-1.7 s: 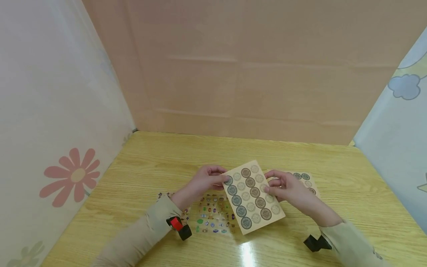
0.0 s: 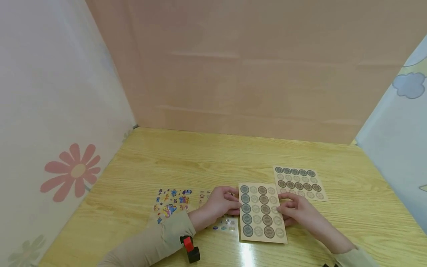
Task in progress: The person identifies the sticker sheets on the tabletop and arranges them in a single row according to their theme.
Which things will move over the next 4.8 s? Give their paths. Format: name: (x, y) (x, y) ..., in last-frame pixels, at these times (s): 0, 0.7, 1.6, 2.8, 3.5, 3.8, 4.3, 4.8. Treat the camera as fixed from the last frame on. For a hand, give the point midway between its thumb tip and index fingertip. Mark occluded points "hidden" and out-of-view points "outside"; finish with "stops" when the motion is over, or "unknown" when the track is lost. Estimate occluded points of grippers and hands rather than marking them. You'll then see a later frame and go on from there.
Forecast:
left hand: (245, 201) (243, 201) (242, 201) (241, 198) (241, 196) (242, 197) (246, 195) (260, 186)

